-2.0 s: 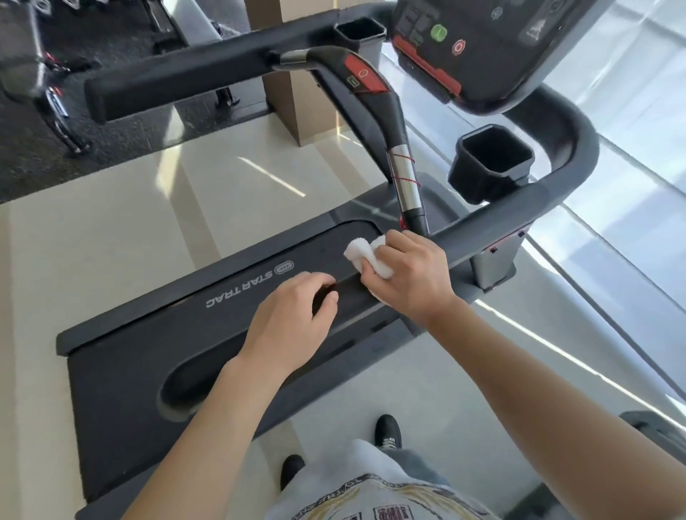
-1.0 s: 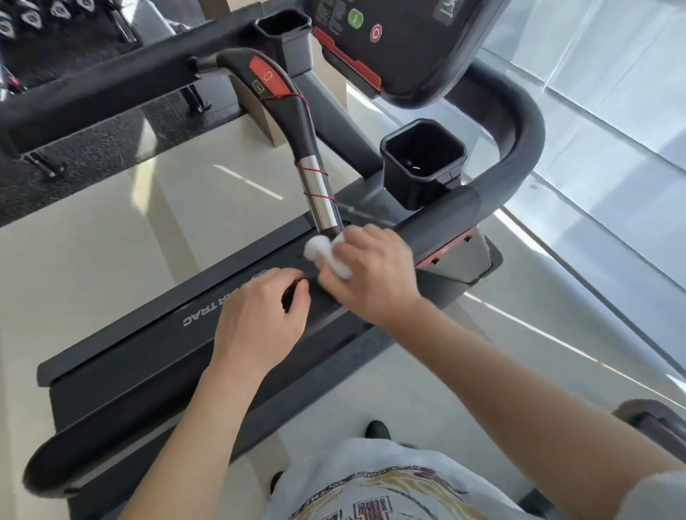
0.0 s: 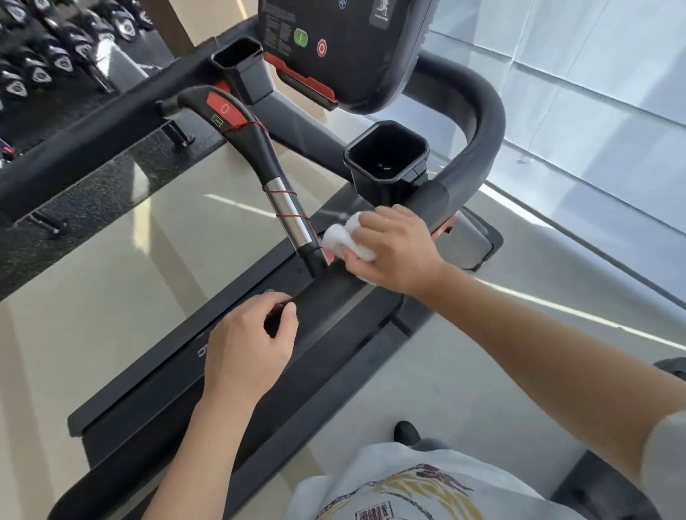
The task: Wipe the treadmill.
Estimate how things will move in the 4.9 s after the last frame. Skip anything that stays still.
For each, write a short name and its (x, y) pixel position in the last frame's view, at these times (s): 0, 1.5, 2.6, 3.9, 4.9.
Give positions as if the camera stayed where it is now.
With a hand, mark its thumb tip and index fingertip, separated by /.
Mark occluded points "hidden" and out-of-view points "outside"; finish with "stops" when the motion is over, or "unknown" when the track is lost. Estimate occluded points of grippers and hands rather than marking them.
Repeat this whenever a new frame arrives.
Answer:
white cleaning cloth: (346, 239) (351, 314) (290, 356) (68, 475) (54, 505)
left hand: (285, 303)/(290, 302) (299, 322)/(308, 288) (173, 439)/(187, 386) outside/(80, 494) outside/(55, 515)
right hand: (346, 238)/(371, 247) (345, 296)/(348, 303) (302, 338)/(299, 352) (54, 484)/(81, 475) (50, 487)/(58, 493)

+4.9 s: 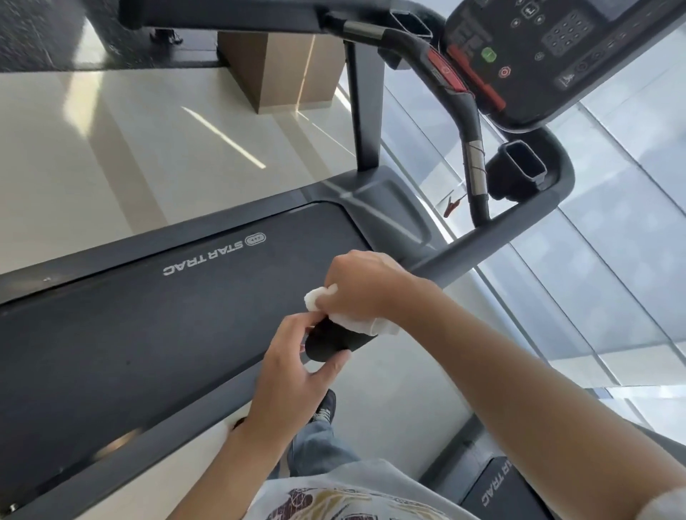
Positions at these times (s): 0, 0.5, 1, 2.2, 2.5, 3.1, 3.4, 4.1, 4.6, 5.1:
white cleaning cloth: (338, 311) (358, 290) (387, 276) (518, 203) (525, 199) (558, 177) (567, 163) (572, 164) (557, 173) (526, 142)
left hand: (346, 353)/(328, 321) (365, 336)/(345, 301) (402, 309)/(388, 287) (510, 236)/(500, 220) (516, 232)/(516, 214) (541, 215)/(536, 195) (553, 199)/(533, 193) (551, 190)/(527, 201) (546, 187)/(532, 204) (543, 188)/(531, 207)
right hand: (324, 297)/(354, 299) (351, 276)/(379, 287) (378, 266)/(407, 268) (516, 194)/(527, 209) (525, 202)/(532, 208) (561, 176)/(558, 189) (569, 161)/(565, 175) (578, 160)/(581, 175) (561, 172)/(561, 183) (529, 137)/(530, 141)

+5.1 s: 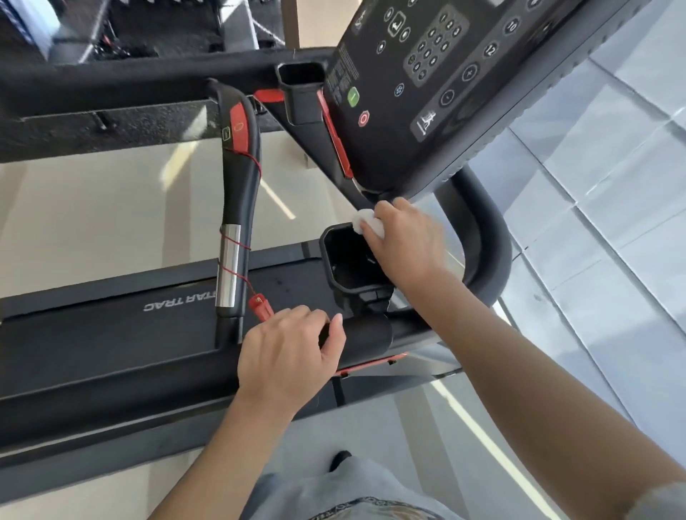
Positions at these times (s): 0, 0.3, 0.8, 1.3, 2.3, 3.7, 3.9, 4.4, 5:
white cleaning cloth: (368, 223) (302, 245) (384, 259) (348, 275) (341, 253) (215, 214) (203, 287) (208, 244) (222, 153)
left hand: (332, 311)/(313, 342) (332, 313)/(314, 341) (326, 315)/(310, 343) (326, 315)/(313, 341) (327, 316)/(313, 344) (167, 330)/(175, 346) (163, 331)/(171, 347) (157, 311)/(166, 319) (185, 195)/(201, 186)
right hand: (366, 216)/(384, 222) (290, 230)/(308, 234) (378, 262)/(401, 269) (346, 279)/(366, 284) (339, 248)/(357, 263) (209, 216)/(217, 209) (208, 295)/(207, 287) (197, 248)/(212, 239) (204, 138)/(226, 131)

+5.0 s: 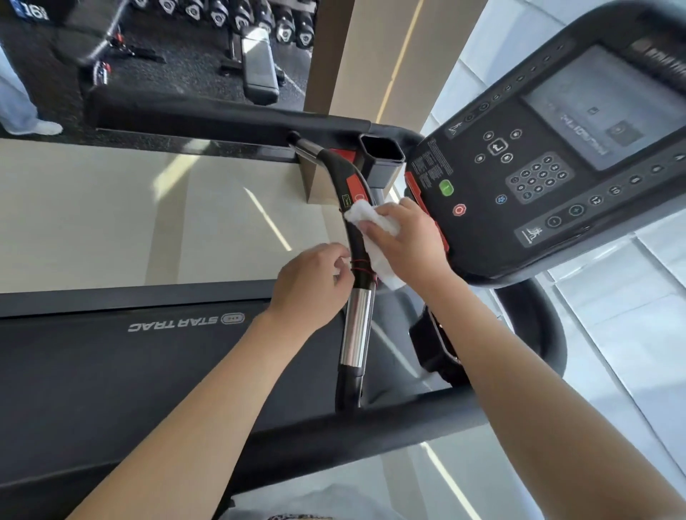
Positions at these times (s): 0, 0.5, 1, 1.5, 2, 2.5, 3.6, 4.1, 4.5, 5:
white cleaning cloth: (372, 231) (357, 270) (360, 248) (347, 207) (347, 203) (337, 183) (360, 187) (374, 243) (373, 295) (345, 350)
left hand: (344, 265)/(350, 256) (336, 267)/(335, 274) (363, 280)/(352, 254) (369, 275)/(354, 247) (371, 278)/(355, 249) (371, 280)/(357, 252) (371, 286)/(358, 257) (372, 290)/(354, 260) (363, 319)/(353, 266) (345, 375)/(330, 345)
right hand: (365, 218)/(374, 212) (343, 274)/(353, 273) (354, 256)/(361, 252) (338, 209)/(339, 201) (338, 196)/(337, 201) (328, 171)/(332, 178) (358, 179)/(361, 184) (369, 240)/(373, 246) (370, 293)/(374, 291) (346, 358)/(346, 342)

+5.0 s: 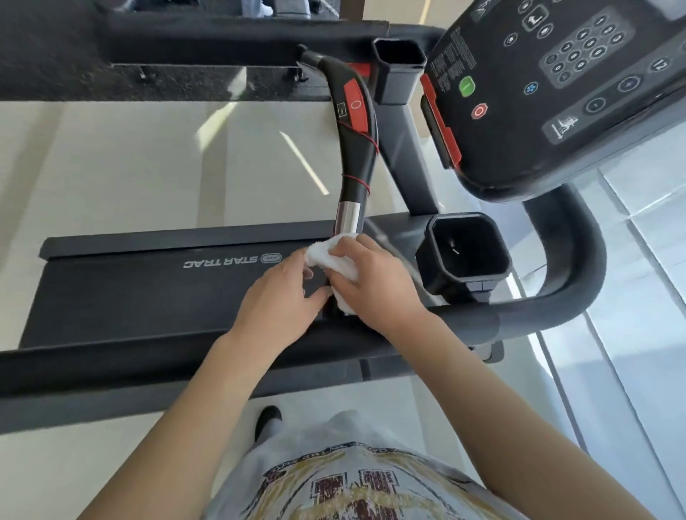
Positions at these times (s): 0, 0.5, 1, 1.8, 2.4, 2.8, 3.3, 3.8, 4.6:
white cleaning cloth: (331, 261) (343, 305) (198, 332) outside outside outside outside outside outside
left hand: (329, 284)/(318, 257) (304, 321)/(303, 322) (153, 359)/(157, 338) outside outside outside unknown
right hand: (331, 268)/(333, 253) (332, 303)/(373, 316) (191, 333)/(197, 330) outside outside outside unknown

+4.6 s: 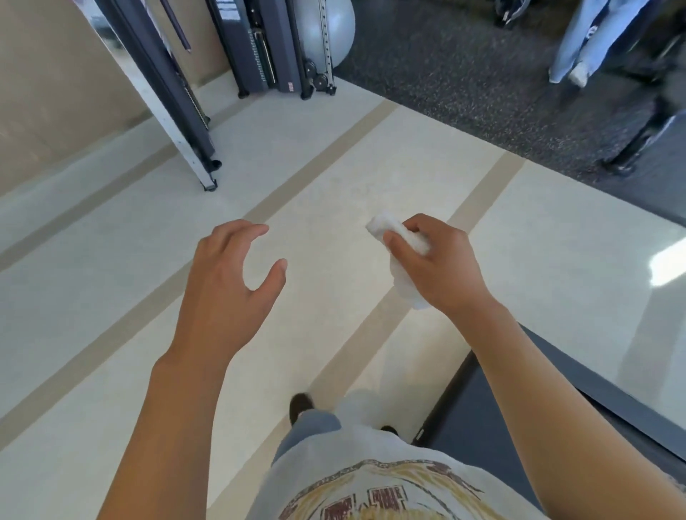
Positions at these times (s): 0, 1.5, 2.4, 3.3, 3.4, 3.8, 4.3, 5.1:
white cleaning cloth: (398, 247) outside outside outside outside outside outside outside
left hand: (278, 261)/(267, 230) (601, 89)/(613, 73) outside outside outside outside outside outside
right hand: (394, 233)/(400, 247) outside outside outside outside outside outside outside

